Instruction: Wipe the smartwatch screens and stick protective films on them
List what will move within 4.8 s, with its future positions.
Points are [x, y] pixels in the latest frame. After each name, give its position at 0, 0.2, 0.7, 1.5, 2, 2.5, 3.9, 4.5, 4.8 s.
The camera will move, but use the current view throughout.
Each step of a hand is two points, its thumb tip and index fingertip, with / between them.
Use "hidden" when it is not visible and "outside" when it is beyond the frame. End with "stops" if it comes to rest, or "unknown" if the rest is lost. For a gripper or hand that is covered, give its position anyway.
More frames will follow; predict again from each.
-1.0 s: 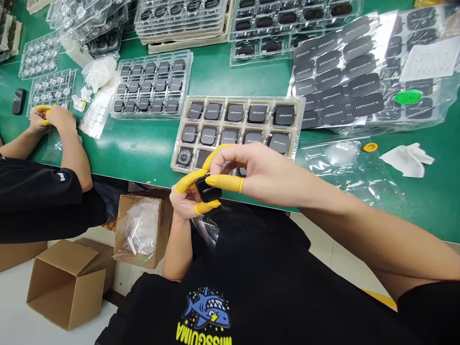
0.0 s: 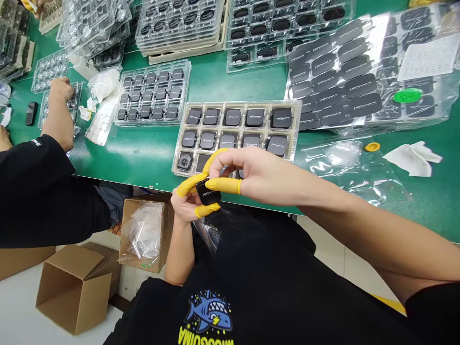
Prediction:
black square smartwatch: [208, 193] [208, 193] [208, 193] [206, 192] [206, 195] [209, 197] [210, 202] [204, 167] [204, 165]
empty clear backing sheet: [212, 230] [212, 230] [212, 231] [211, 230] [213, 233] [219, 237] [212, 239] [195, 228] [186, 228]
left hand: [218, 210]/[202, 177] [220, 211]/[203, 176] [218, 210]/[203, 177] [216, 210]/[201, 177] [220, 216]/[207, 191] [216, 213]/[205, 204] [216, 218]/[207, 201] [180, 201]/[167, 178] [157, 202]/[144, 186]
right hand: [207, 185]/[213, 188] [206, 186]/[214, 188] [205, 185]/[212, 188] [203, 185]/[208, 182] [192, 206]/[196, 203] [191, 188]/[211, 203] [196, 198]/[206, 208] [200, 164]/[197, 163] [202, 161]/[203, 151]

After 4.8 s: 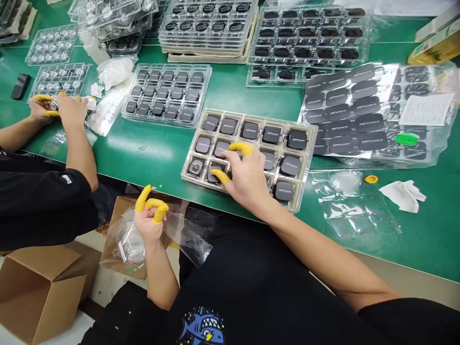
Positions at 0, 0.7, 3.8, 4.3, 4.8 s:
empty clear backing sheet: [192, 237] [223, 236] hidden hidden hidden
sheet of black protective films: [344, 113] [344, 113] hidden [455, 222] [331, 130]
left hand: [164, 205]/[149, 186] [206, 231]/[206, 225] [326, 274]/[398, 164] [190, 168]/[188, 165] [188, 166]/[190, 158]
right hand: [216, 168]/[218, 158] [284, 204]/[266, 194] unknown

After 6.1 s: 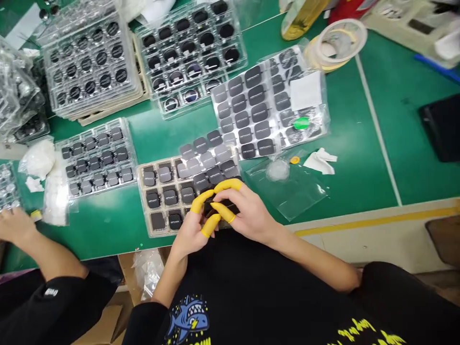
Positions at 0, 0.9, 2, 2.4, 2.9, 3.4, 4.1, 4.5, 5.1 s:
black square smartwatch: [209, 207] [221, 212] [202, 219] [190, 225] [181, 233] [181, 231] [174, 229] [157, 235] [169, 235]
white wiping cloth: [321, 161] [321, 161] [199, 222] [189, 229] [183, 224] [180, 224] [173, 225] [201, 207] [177, 229]
left hand: [216, 217]/[213, 198] [224, 222]/[222, 205] [220, 239]/[212, 202] [212, 244]/[205, 208] [204, 248]/[199, 209] [204, 247]/[199, 212] [199, 245]/[194, 204] [182, 252]/[177, 207] [190, 259]/[192, 204]
right hand: [216, 203]/[212, 203] [286, 167]/[286, 171] [208, 220]/[194, 226] [198, 220]/[188, 229] [191, 219]/[185, 226] [186, 220]/[179, 224] [184, 217]/[171, 223] [210, 204]/[202, 211] [191, 224]/[176, 230]

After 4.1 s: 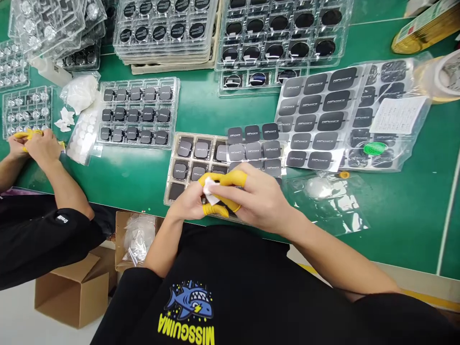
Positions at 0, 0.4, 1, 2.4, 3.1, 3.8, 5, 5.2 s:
black square smartwatch: [212, 195] [203, 190] [219, 192] [207, 194] [206, 198] [204, 199] [206, 193] [204, 193]
white wiping cloth: [211, 191] [249, 184] [223, 193] [253, 180] [234, 178] [235, 175] [207, 190] [198, 200]
left hand: [223, 222]/[227, 183] [209, 221]/[214, 178] [221, 229]/[231, 181] [212, 220]/[210, 179] [212, 222]/[211, 180] [211, 222]/[209, 181] [210, 219]/[212, 179] [207, 217]/[210, 180]
right hand: [221, 189]/[207, 189] [256, 186]/[244, 190] [233, 196]/[219, 194] [253, 183]/[246, 183] [239, 176]/[232, 176] [241, 175]/[232, 176] [213, 191]/[203, 189] [215, 197]/[202, 200]

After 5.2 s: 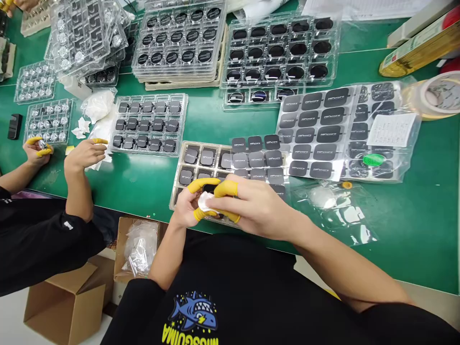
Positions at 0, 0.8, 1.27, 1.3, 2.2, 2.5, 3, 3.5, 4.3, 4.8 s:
white wiping cloth: [206, 202] [218, 210] [252, 192] [252, 193] [235, 189] [238, 204] [232, 220] [211, 214] [208, 197] [238, 196]
right hand: [223, 199]/[210, 202] [231, 201]/[217, 206] [247, 192]/[249, 189] [247, 193]/[250, 189] [240, 187]/[234, 192] [242, 201]/[236, 206] [238, 204]/[228, 214] [223, 205]/[211, 212] [219, 195]/[212, 198] [241, 192]/[232, 195]

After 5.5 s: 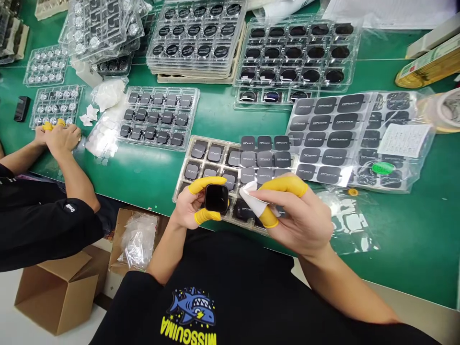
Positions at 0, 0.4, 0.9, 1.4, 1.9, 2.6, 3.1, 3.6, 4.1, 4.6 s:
black square smartwatch: [216, 197] [218, 202] [189, 198] [223, 202] [232, 201] [239, 209] [242, 212] [232, 211] [225, 182] [224, 173]
sheet of black protective films: [265, 173] [265, 173] [265, 173] [265, 173] [270, 171] [267, 214] [263, 237] [246, 268] [237, 216] [233, 213]
white wiping cloth: [252, 197] [238, 199] [273, 219] [427, 207] [425, 212] stops
left hand: [217, 223]/[221, 182] [219, 230]/[224, 187] [195, 213]/[194, 183] [226, 218]/[226, 188] [239, 217]/[232, 188] [258, 227]/[234, 187] [288, 228]/[229, 178] [268, 221]/[230, 190] [242, 185]/[217, 171] [238, 175]/[218, 164]
right hand: [251, 192]/[243, 197] [241, 198]/[231, 204] [291, 214]/[281, 217] [413, 211]/[422, 202] [300, 205]/[303, 212] [291, 250]/[275, 235] [296, 290]/[454, 288] [273, 262]/[267, 249] [251, 215]/[246, 201] [261, 202]/[240, 199]

